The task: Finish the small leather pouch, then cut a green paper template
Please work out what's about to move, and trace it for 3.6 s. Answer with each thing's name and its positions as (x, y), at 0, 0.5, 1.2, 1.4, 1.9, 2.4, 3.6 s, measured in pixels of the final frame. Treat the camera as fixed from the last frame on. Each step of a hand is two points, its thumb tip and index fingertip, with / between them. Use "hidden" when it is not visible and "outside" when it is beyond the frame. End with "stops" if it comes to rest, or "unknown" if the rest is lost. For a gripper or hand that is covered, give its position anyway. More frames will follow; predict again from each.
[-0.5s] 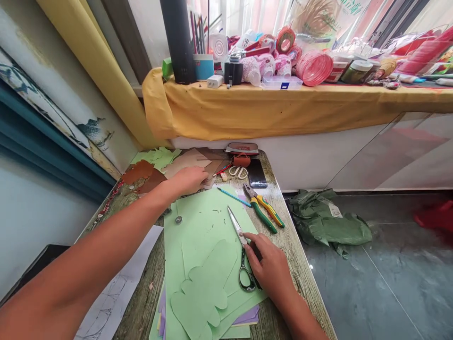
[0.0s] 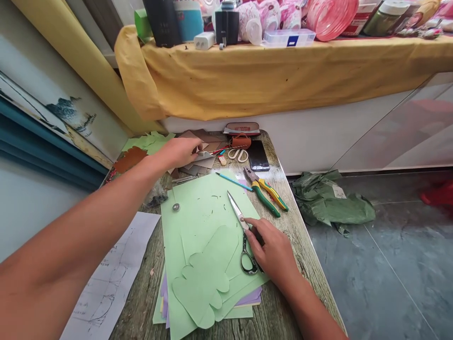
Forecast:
tan-brown leather piece: (194, 147) (191, 144) (199, 150) (201, 154) (200, 150) (199, 143) (184, 145)
left hand: (196, 154)/(199, 150) (193, 170)/(201, 167) (190, 156)/(192, 155) (192, 163)/(196, 161) (194, 163)/(194, 165) (186, 146)/(187, 146) (197, 166)/(201, 169)

